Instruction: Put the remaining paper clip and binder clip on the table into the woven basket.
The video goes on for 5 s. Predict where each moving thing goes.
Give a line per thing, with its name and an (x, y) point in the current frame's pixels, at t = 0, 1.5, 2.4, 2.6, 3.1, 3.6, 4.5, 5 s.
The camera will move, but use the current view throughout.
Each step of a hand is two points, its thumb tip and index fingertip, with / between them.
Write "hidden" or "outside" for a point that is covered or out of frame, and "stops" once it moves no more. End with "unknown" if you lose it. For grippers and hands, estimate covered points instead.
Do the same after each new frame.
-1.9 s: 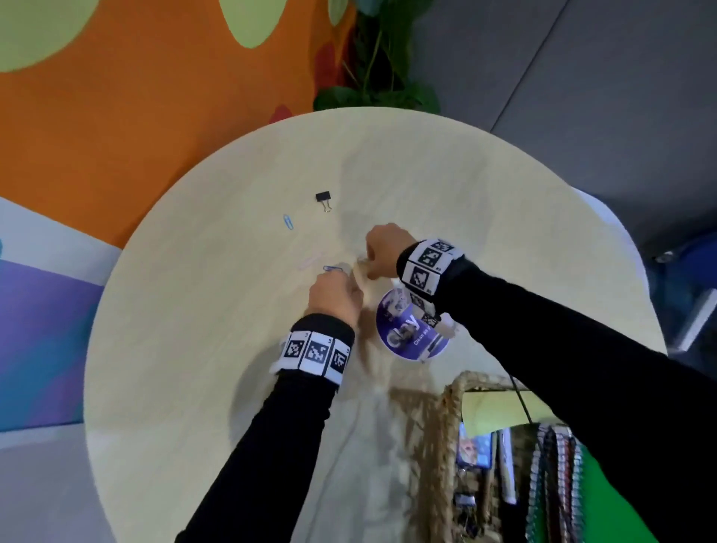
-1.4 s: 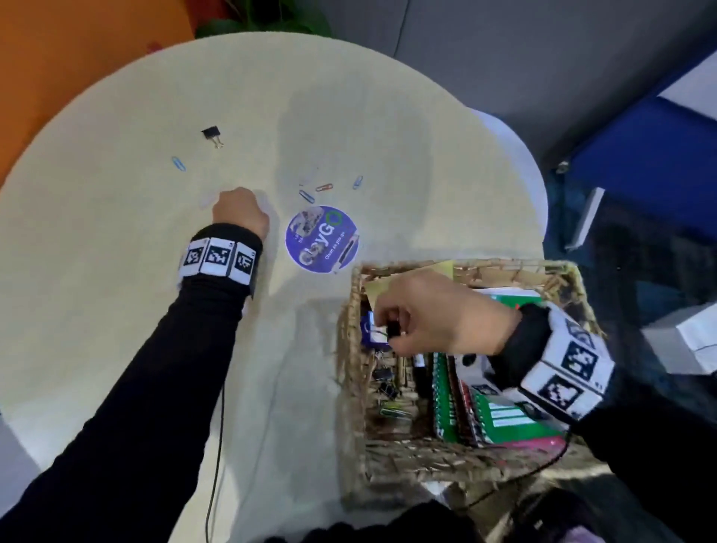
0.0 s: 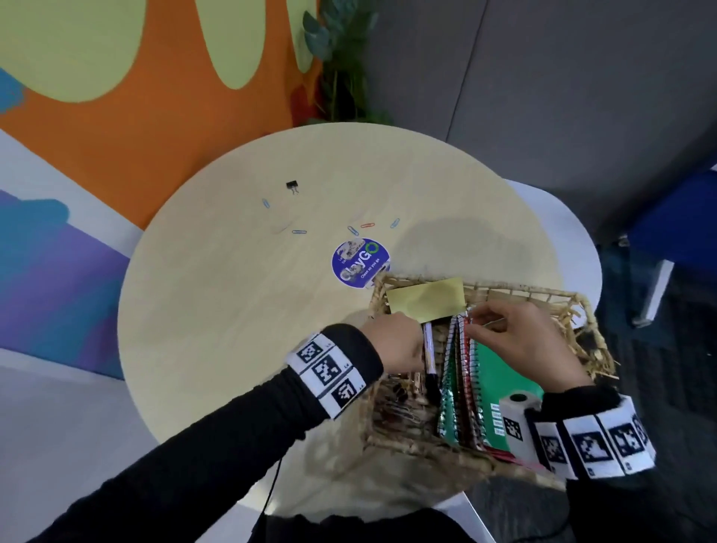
black binder clip: (292, 185) (292, 185) (292, 185) (292, 185) (292, 185) (292, 185) (299, 186) (395, 243)
dark blue paper clip: (299, 232) (309, 215) hidden hidden hidden hidden hidden hidden
pink paper clip: (280, 232) hidden (373, 301) hidden hidden hidden hidden hidden
left hand: (416, 359)/(399, 367) (280, 224)/(273, 227) (363, 294)/(365, 296) (379, 374)/(391, 382) (391, 400)/(372, 407) (287, 224)/(292, 226) (262, 197)/(256, 206) (262, 200)/(257, 211)
right hand: (464, 326)/(466, 317) (310, 211)/(315, 215) (403, 377)/(403, 380) (428, 354)/(436, 356) (477, 418)/(487, 426) (368, 207)/(367, 212) (295, 189)/(294, 190) (392, 248)/(384, 244)

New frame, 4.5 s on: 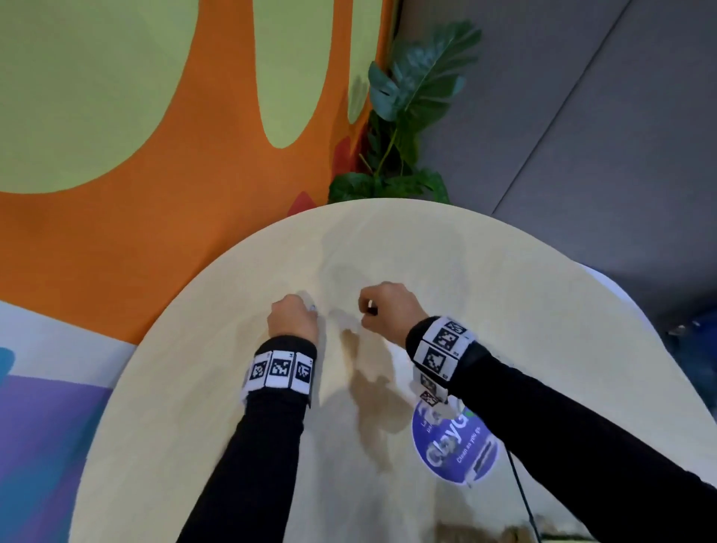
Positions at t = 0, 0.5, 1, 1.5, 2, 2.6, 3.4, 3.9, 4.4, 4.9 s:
black binder clip: (372, 310) outside hidden hidden hidden hidden hidden hidden hidden hidden
left hand: (313, 309)/(301, 318) (316, 322)/(304, 332) outside outside outside (440, 374)/(440, 363) (442, 394)/(441, 395) (498, 518)/(522, 525) outside outside
right hand: (368, 316)/(365, 314) outside outside outside outside (528, 393)/(515, 387) (463, 383)/(480, 389) outside outside outside

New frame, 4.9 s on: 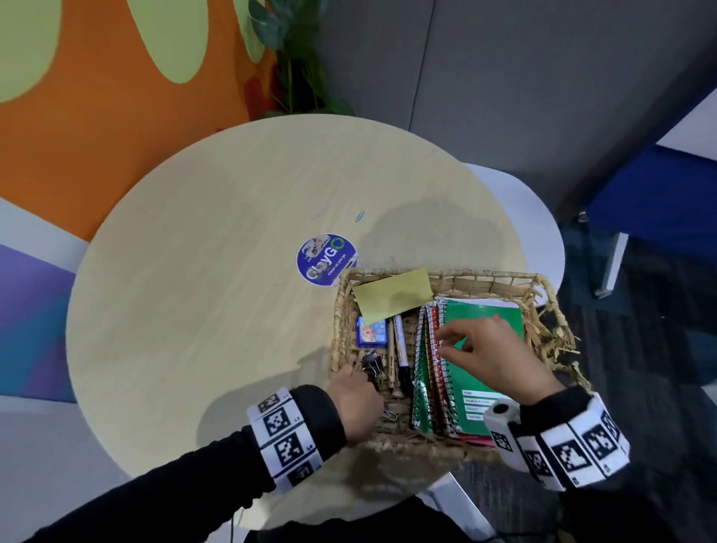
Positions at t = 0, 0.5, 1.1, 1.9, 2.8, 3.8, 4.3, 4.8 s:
woven basket of stationery: (448, 358) (448, 358) (448, 358) (448, 358) (448, 358) (430, 344) (267, 244) (167, 226)
left hand: (361, 410)/(351, 410) (306, 211)/(313, 212) (323, 211)/(312, 213) (326, 206)/(326, 205) (358, 400)/(354, 415) (317, 330)/(314, 340) (114, 283)/(123, 304) (71, 266)/(81, 277)
right hand: (438, 347)/(433, 337) (402, 241)/(396, 239) (361, 214)/(361, 215) (383, 328)/(378, 336) (493, 378)/(481, 353) (567, 397)/(558, 412) (390, 199)/(394, 223) (243, 145)/(246, 157)

